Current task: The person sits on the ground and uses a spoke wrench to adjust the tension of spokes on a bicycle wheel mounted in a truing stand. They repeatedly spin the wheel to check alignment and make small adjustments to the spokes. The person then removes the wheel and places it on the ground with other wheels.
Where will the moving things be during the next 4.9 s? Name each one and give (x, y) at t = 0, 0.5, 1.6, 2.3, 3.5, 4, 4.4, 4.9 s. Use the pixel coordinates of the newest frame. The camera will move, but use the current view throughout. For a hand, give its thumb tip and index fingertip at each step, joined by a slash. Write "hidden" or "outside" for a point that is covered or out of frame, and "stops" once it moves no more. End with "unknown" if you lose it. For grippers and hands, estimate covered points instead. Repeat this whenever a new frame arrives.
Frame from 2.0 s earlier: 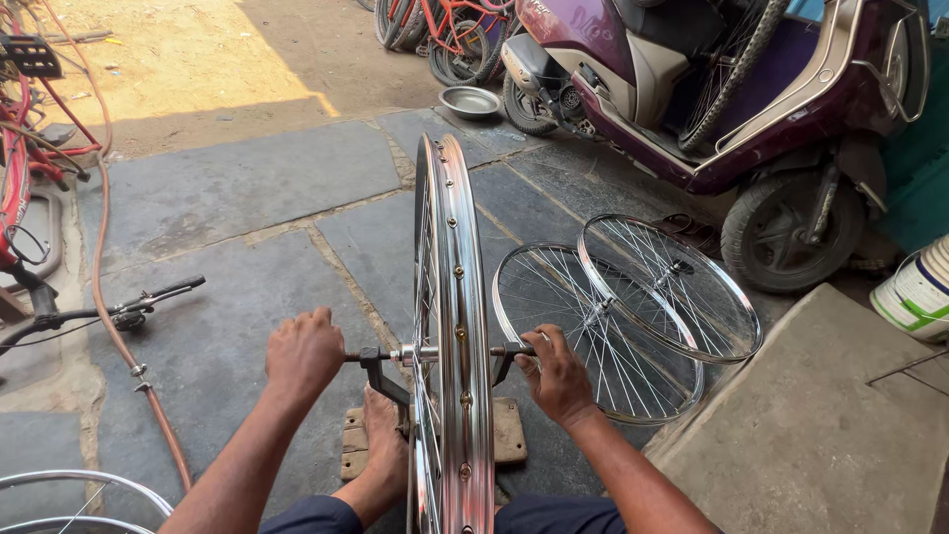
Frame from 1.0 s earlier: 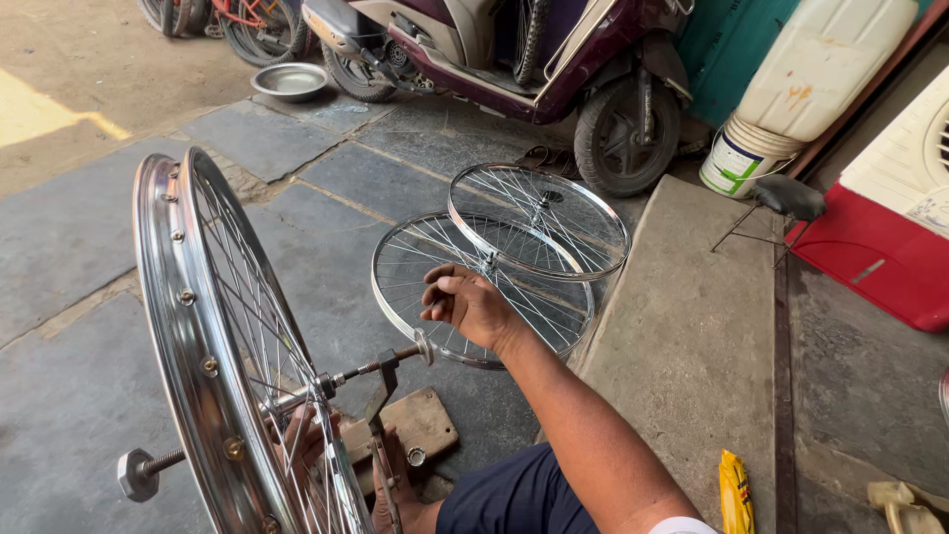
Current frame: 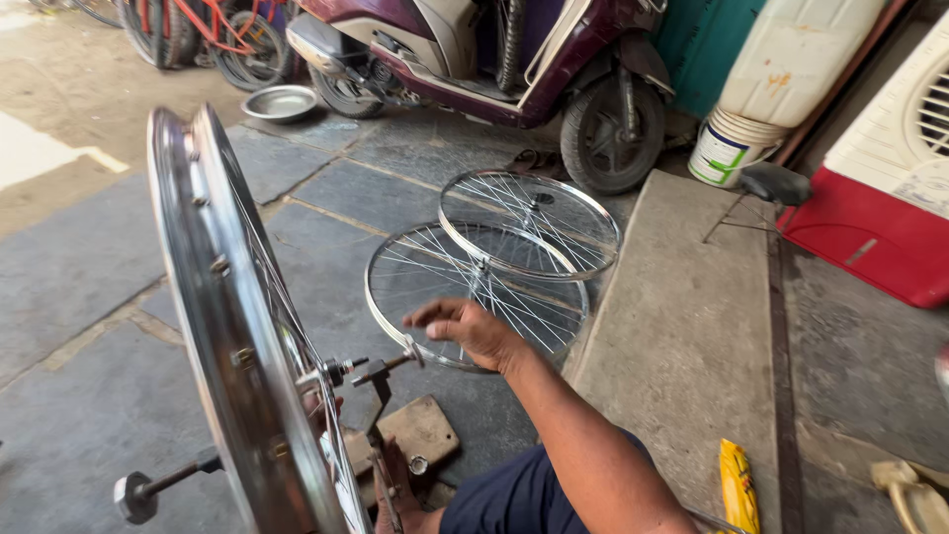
chrome spoked bicycle wheel: (259, 356) (468, 293) (792, 340) (767, 339) (710, 345) stops
chrome spoked bicycle wheel: (529, 223) (529, 223) (529, 223) (529, 223) (470, 188) (418, 165) (293, 205) (116, 304)
metal truing stand with wooden base: (378, 433) (378, 433) (326, 443) (325, 461) (322, 470) (323, 436) (299, 475) (279, 481)
left hand: (332, 400)/(301, 374) (475, 333)/(410, 265) outside/(341, 488) (278, 459)/(269, 427) (210, 464)/(192, 478) (225, 419)/(208, 433) (211, 449)/(193, 455) (189, 450)/(181, 456)
right hand: (424, 333)/(415, 322) (831, 433)/(749, 363) (878, 417)/(865, 422) (630, 328)/(635, 319) (528, 177)/(547, 186) (448, 147)/(465, 133) (307, 143)/(325, 127) (158, 268)/(182, 249)

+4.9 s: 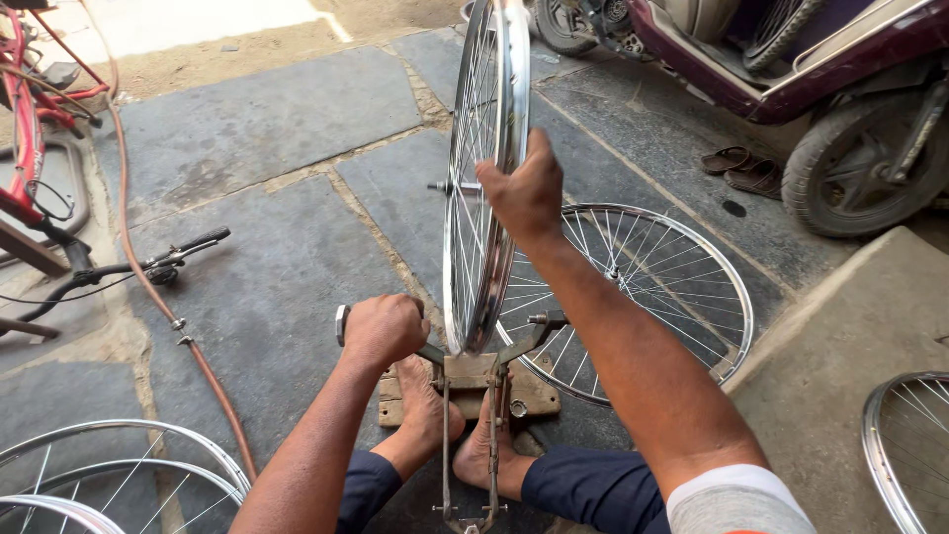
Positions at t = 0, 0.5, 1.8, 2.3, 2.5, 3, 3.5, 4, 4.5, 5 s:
chrome spoked bicycle wheel: (480, 185) (493, 265) (451, 307) (423, 309) (419, 306) (425, 306) (450, 309) (462, 312) stops
metal truing stand with wooden base: (469, 383) (449, 389) (512, 378) stops
left hand: (424, 324)/(413, 325) (423, 318)/(411, 321) (447, 326)/(472, 326) (465, 322)/(474, 327) (467, 315)/(471, 323) (468, 322)/(472, 325) (438, 322)/(452, 328) (454, 317)/(466, 321) (459, 329)/(457, 326) (451, 321)/(468, 325)
right hand: (487, 162)/(512, 151) (488, 363)/(497, 334) (542, 337)/(544, 316) (532, 316)/(535, 305) (532, 316)/(534, 305) (531, 319)/(534, 306) (535, 314)/(540, 299) (531, 323)/(534, 298) (532, 314)/(533, 296) (596, 284)/(578, 303)

